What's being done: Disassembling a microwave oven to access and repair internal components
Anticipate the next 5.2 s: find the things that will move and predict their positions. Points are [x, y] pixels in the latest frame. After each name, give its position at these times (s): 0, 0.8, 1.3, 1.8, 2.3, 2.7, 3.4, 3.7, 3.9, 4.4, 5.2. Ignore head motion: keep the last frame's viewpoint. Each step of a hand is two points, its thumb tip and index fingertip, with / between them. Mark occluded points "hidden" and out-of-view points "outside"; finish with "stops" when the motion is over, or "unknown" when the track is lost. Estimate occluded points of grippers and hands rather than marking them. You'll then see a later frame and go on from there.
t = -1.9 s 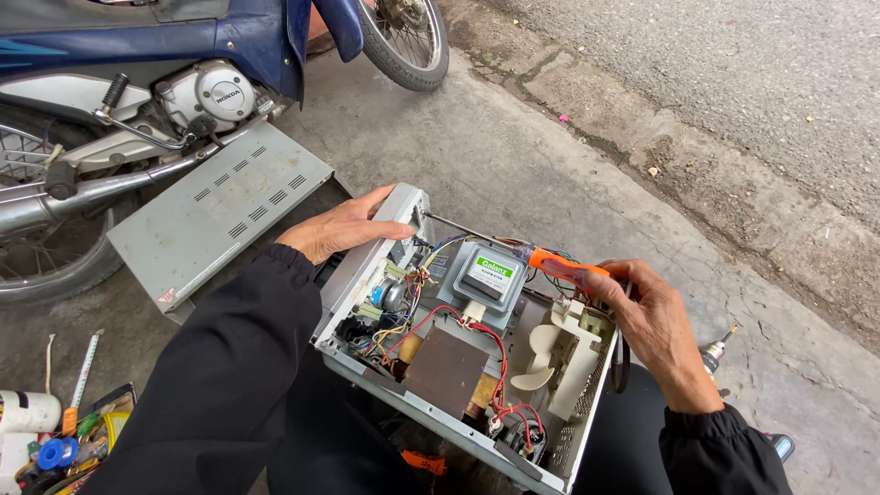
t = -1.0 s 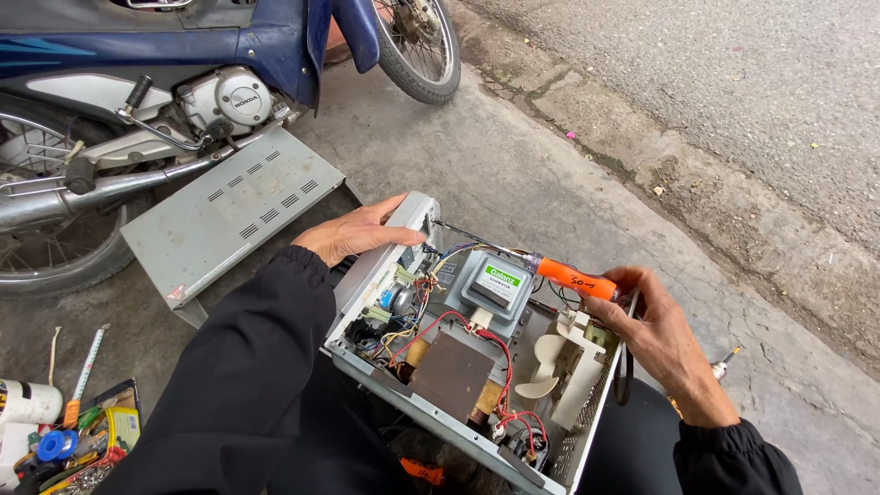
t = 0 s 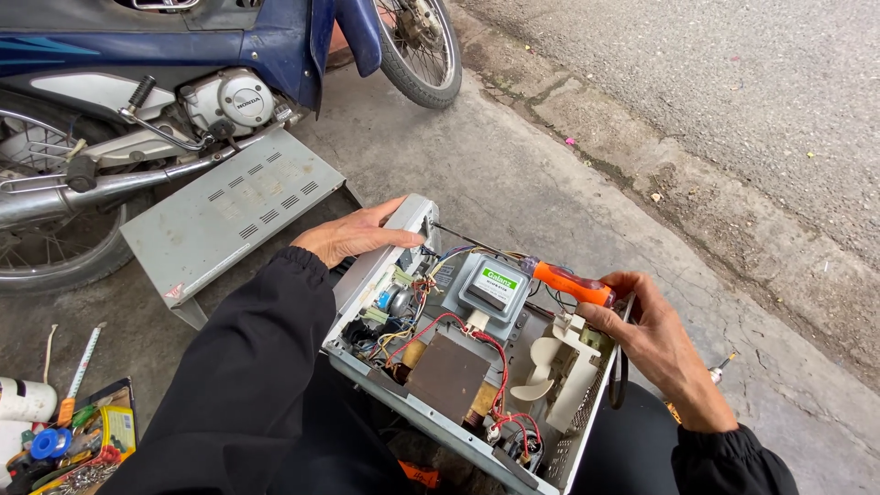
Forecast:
right hand: [581, 309]/[602, 286] [591, 290]/[587, 298] [590, 308]/[598, 281] [580, 299]/[585, 281] [582, 294]/[585, 288] [584, 307]/[596, 280] [584, 285]/[585, 275] [589, 306]/[598, 281] [585, 297]/[592, 281] [593, 279]/[587, 295] [577, 303]/[575, 277]

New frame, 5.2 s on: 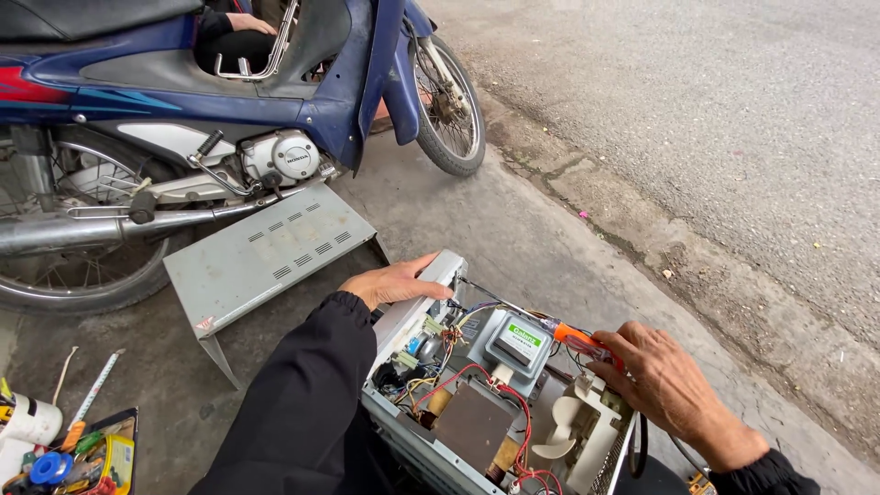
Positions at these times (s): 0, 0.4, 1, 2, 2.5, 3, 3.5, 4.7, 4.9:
right hand: [594, 368]/[592, 343] [598, 349]/[589, 342] [569, 350]/[572, 333] [556, 333]/[566, 333] [562, 336]/[564, 324] [560, 315]/[565, 325] [561, 343]/[561, 323] [564, 339]/[560, 322] [560, 338]/[555, 317]

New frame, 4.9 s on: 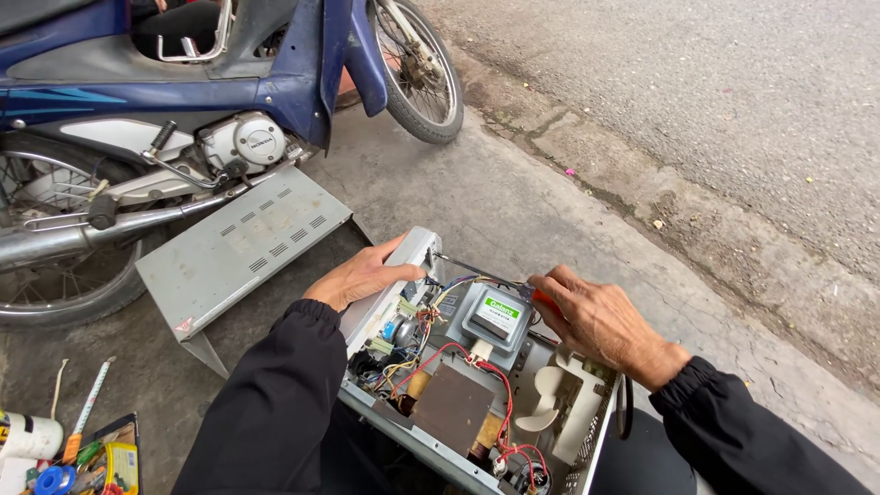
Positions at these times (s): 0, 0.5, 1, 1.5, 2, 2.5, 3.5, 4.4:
right hand: [539, 307]/[533, 286] [535, 287]/[536, 296] [543, 312]/[532, 289] [539, 295]/[530, 292] [543, 306]/[528, 292] [577, 333]/[582, 307] [556, 314]/[546, 302] [544, 307]/[543, 291]

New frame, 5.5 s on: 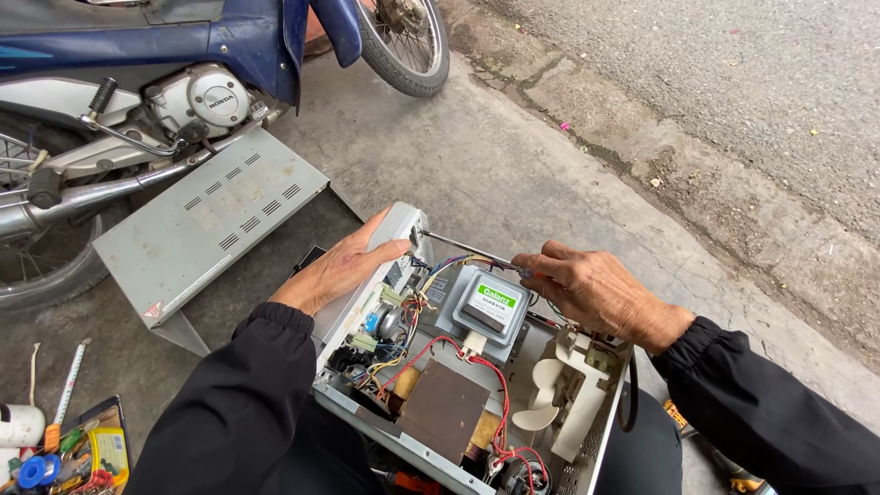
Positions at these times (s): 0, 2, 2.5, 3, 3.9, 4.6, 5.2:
microwave oven without its cover: [463, 374] [466, 396] [458, 418] [451, 415] [460, 412] [459, 393] [457, 393]
left hand: [410, 242]/[396, 206] [326, 326]/[348, 288] [307, 420]/[320, 323] [303, 386]/[309, 319] [292, 403]/[293, 331] [296, 394]/[297, 322] [304, 401]/[311, 324]

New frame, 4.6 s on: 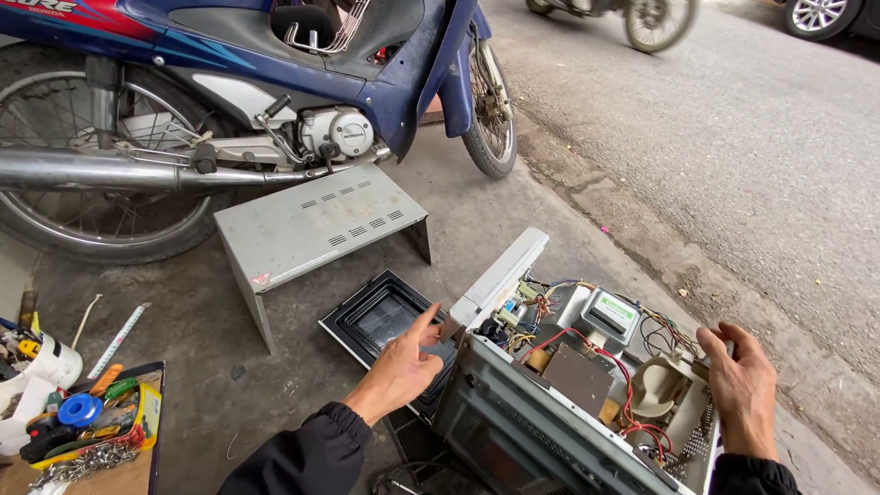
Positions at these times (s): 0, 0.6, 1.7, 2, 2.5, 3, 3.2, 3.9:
left hand: [432, 359]/[437, 302] [443, 364]/[450, 306] [436, 359]/[437, 301] [438, 361]/[438, 303] [435, 356]/[433, 300] [453, 351]/[467, 314] [477, 334]/[463, 317] [478, 328]/[466, 312]
right hand: [703, 330]/[720, 323] [703, 329]/[714, 322] [702, 332]/[708, 325] [702, 331]/[705, 325] [702, 331]/[708, 324] [699, 332]/[703, 326] stops

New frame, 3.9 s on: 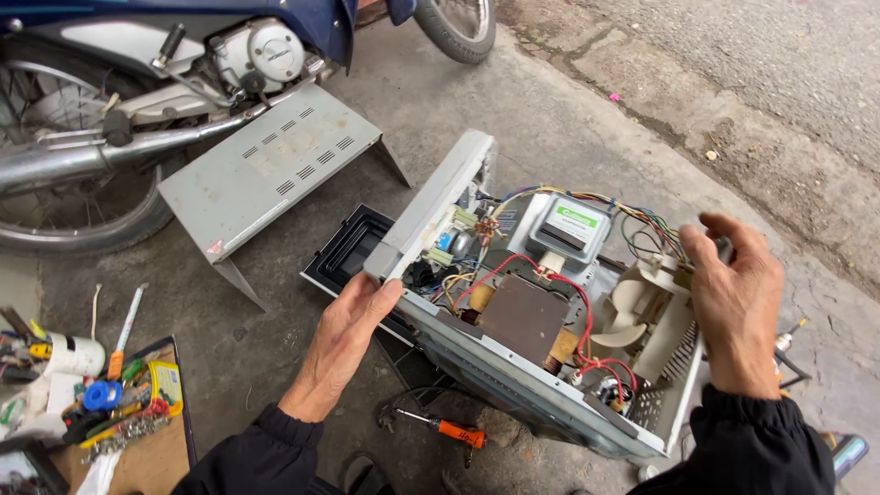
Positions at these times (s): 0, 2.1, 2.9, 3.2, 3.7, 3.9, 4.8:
microwave oven without its cover: [529, 313] [499, 299] [523, 334] [524, 330] [511, 336] [510, 333] [612, 364]
left hand: [388, 285]/[394, 258] [282, 241]/[299, 229] [348, 283]/[390, 262] [357, 289]/[399, 270] [361, 285]/[391, 260] [361, 287]/[388, 261] [494, 367]/[487, 266]

